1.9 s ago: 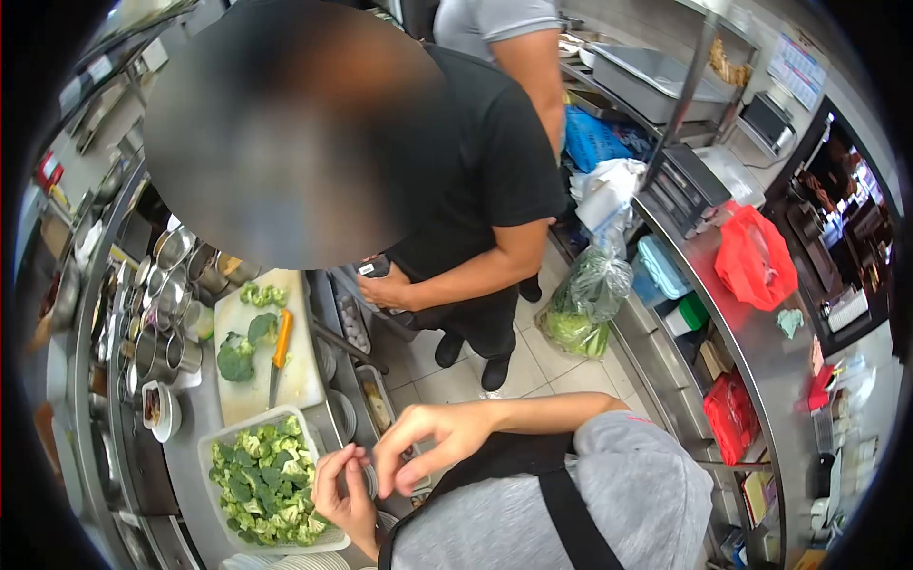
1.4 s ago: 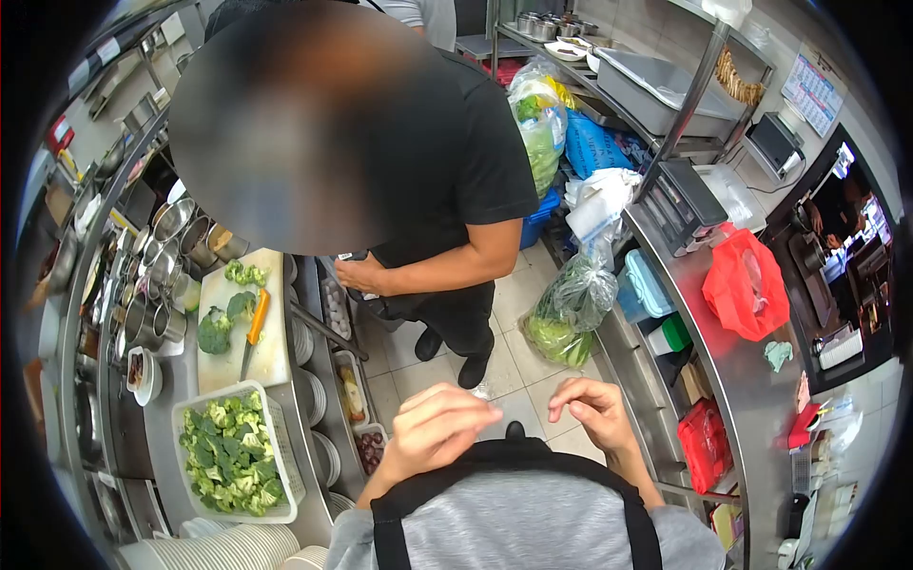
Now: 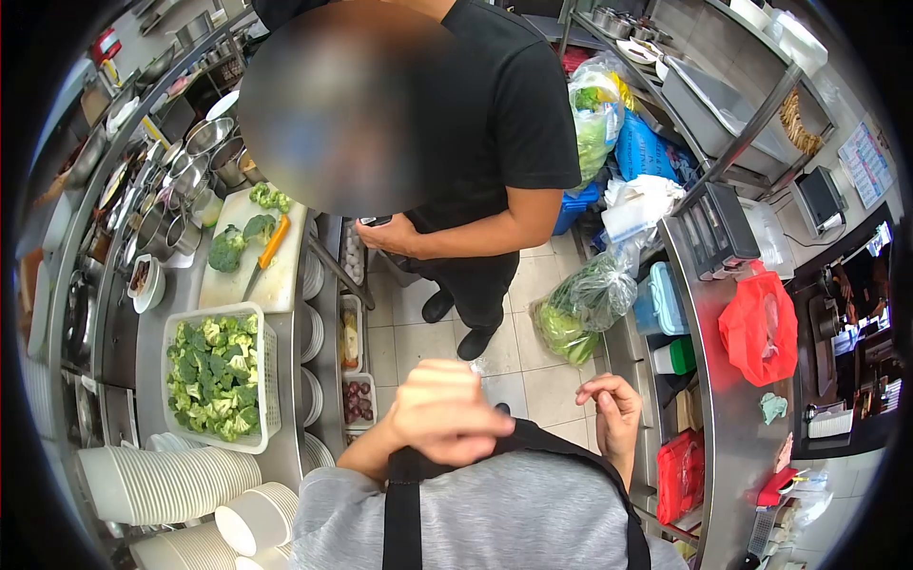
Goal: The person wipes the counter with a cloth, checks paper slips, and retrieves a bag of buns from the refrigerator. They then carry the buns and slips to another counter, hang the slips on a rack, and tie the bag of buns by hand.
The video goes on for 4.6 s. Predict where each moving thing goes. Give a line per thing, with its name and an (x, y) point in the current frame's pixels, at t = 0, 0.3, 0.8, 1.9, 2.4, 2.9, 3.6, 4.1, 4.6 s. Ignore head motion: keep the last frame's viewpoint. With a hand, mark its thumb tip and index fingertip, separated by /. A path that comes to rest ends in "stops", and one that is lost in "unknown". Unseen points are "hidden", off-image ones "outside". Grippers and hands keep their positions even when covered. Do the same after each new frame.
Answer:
green cloth: (773, 408) (773, 408) (773, 408) (773, 408) (767, 365) (748, 461) (716, 564) (753, 494) (748, 491)
left hand: (495, 441)/(502, 426) (530, 397)/(531, 390) (611, 427)/(617, 423) (754, 455)/(756, 453) (782, 393)/(783, 393) (783, 402)/(784, 403) (784, 504)/(784, 504) (777, 518)/(777, 519) (759, 557)/(761, 557)
right hand: (597, 396)/(587, 389) (606, 396)/(596, 390) (649, 455)/(646, 446) (755, 420)/(762, 410) (767, 377)/(776, 374) (747, 452)/(756, 451) outside (748, 489)/(758, 493) (771, 556)/(775, 553)

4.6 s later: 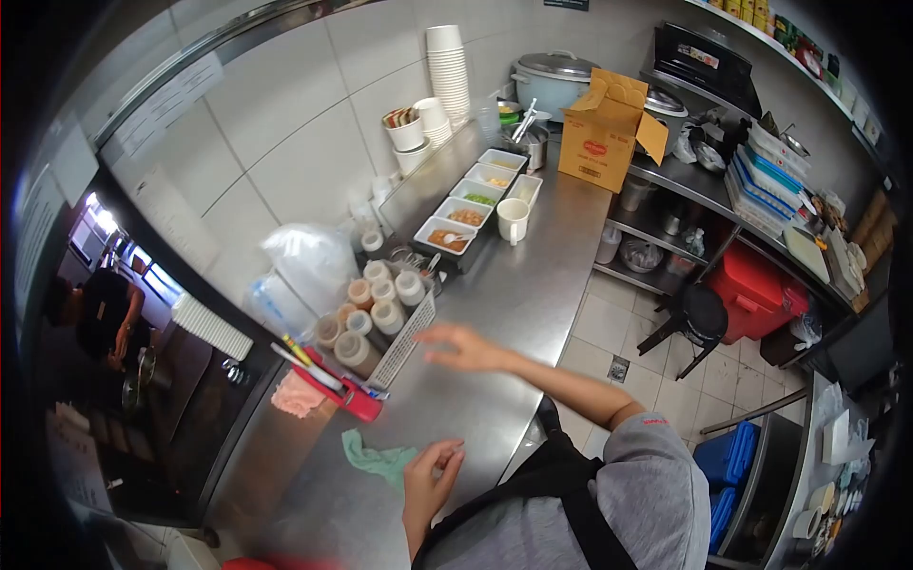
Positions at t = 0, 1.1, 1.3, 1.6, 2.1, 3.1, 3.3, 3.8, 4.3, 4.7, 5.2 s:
clear round plastic container: hidden (480, 114) (477, 110) (476, 96) (505, 64) (488, 483) (485, 514) (446, 539) (397, 542) (384, 544) (402, 560)
right hand: (428, 359)/(416, 339) (464, 107)/(476, 95) (463, 104)/(474, 94) (462, 90)/(472, 79) (490, 58)/(511, 44) (487, 428)/(472, 480) (481, 473)/(470, 511) (442, 477)/(422, 478) (430, 496)/(416, 499) (446, 508)/(435, 511) (440, 518)/(434, 523)

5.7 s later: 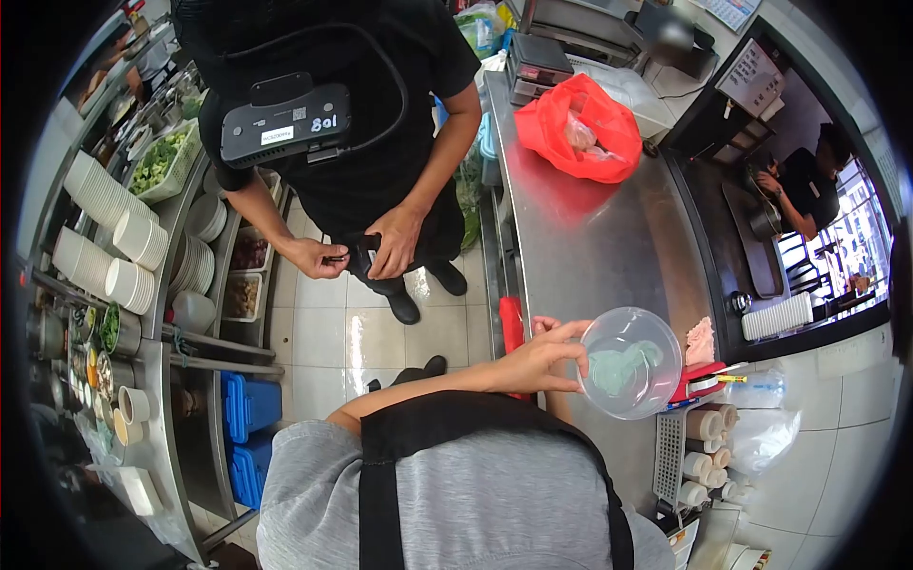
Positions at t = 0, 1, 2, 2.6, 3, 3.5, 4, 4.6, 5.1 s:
clear round plastic container: (628, 362) (587, 338) (166, 333) (155, 176) (178, 76) hidden hidden hidden hidden
left hand: (575, 395)/(578, 376) (538, 373)/(538, 354) (170, 365)/(159, 356) (149, 199)/(144, 200) (176, 85)/(175, 89) (210, 76)/(206, 75) (211, 31)/(225, 10) (196, 261)/(202, 276) (508, 351)/(518, 355)
right hand: (550, 330)/(548, 321) (549, 323)/(549, 316) (197, 345)/(179, 315) (180, 191)/(179, 177) (225, 192)/(232, 187) (314, 305)/(319, 303) (316, 289)/(320, 296) (347, 398)/(347, 398) (458, 361)/(457, 350)

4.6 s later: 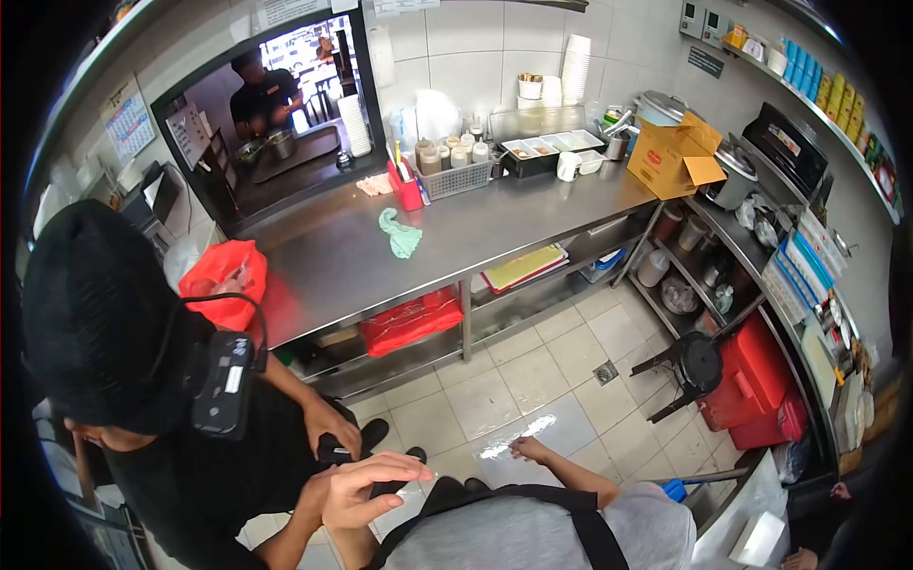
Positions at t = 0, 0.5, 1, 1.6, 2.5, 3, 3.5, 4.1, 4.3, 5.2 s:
green cloth: (399, 234) (399, 234) (385, 221) (382, 271) (397, 220) stops
small clear plastic bag with contents: hidden hidden hidden hidden (240, 275) (228, 300) (230, 255) (349, 222) (354, 222) (331, 236)
left hand: (405, 500)/(414, 476) (395, 257)/(396, 252) (414, 233)/(400, 220) (372, 244)/(378, 256) (224, 270)/(220, 273) (240, 286)/(235, 286) (221, 264)/(214, 265) (348, 225)/(343, 227) (355, 221)/(349, 225) (320, 230)/(315, 236)
right hand: (506, 444)/(507, 448) (423, 337)/(416, 344) (512, 245)/(504, 251) (462, 203)/(453, 210) (370, 226)/(365, 232) (367, 225)/(362, 232) (371, 224)/(364, 231) (374, 223)/(367, 229) (373, 219)/(366, 224) (406, 25)/(404, 9)

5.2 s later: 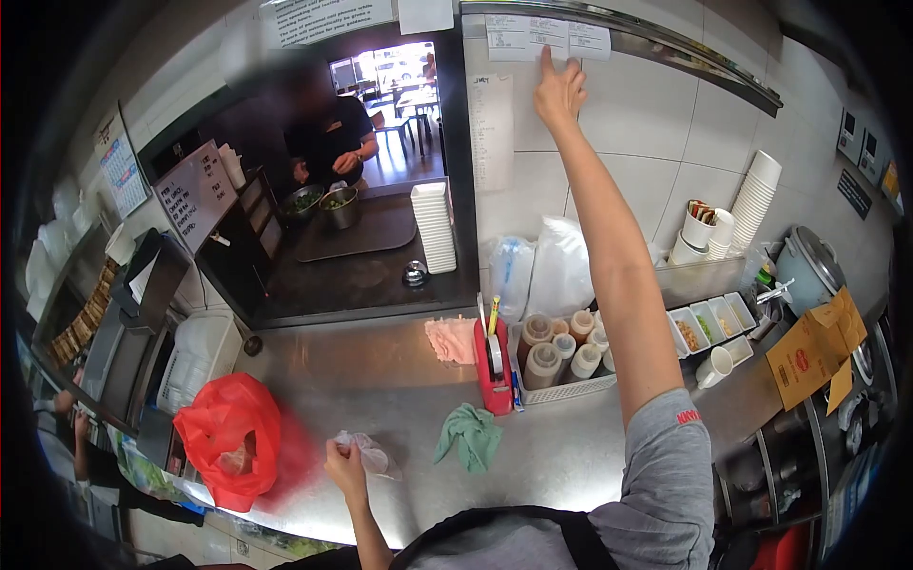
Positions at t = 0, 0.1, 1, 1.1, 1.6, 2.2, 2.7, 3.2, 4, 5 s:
small clear plastic bag with contents: (367, 453) (354, 451) (343, 446) (343, 446) (343, 446) (343, 446) (343, 446) (343, 446) (343, 446) (336, 454)
white paper order slip: (548, 38) (549, 48) (533, 74) (530, 72) (429, 379) (447, 446) (430, 459) (439, 437) (517, 77) (497, 87)
left hand: (352, 441)/(343, 450) (335, 438)/(328, 448) (447, 382)/(434, 350) (445, 384)/(432, 354) (435, 392)/(409, 364) (451, 457)/(456, 444) (433, 471)/(438, 458) (436, 447)/(441, 444) (412, 474)/(408, 459) (326, 431)/(323, 433)
right hand: (546, 85)/(546, 51) (544, 94)/(544, 66) (529, 85)/(560, 87) (526, 80)/(554, 86) (449, 392)/(455, 389) (498, 382)/(502, 381) (499, 388)/(499, 389) (473, 411)/(472, 408) (521, 58)/(530, 54) (340, 447)/(336, 440)

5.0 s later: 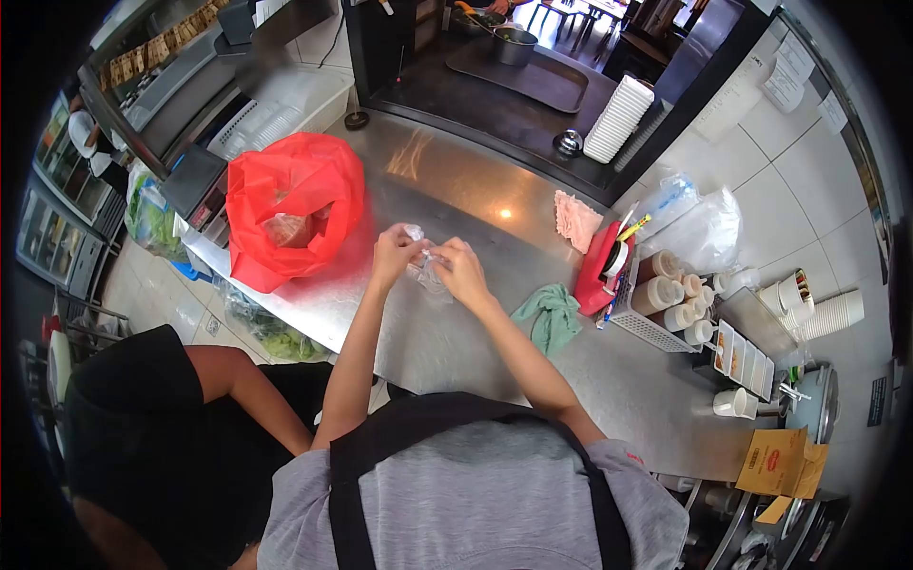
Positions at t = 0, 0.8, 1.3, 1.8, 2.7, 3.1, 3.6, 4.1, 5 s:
small clear plastic bag with contents: (425, 268) (433, 272) (429, 274) (434, 278) (435, 276) (429, 280) (432, 278) (439, 281) (440, 277)
left hand: (423, 239)/(416, 240) (423, 261)/(422, 258) (424, 261)/(418, 257) (427, 261)/(420, 249) (428, 262)/(422, 250) (428, 260)/(422, 250) (431, 263)/(427, 255) (435, 264)/(431, 253) (441, 258)/(436, 252)

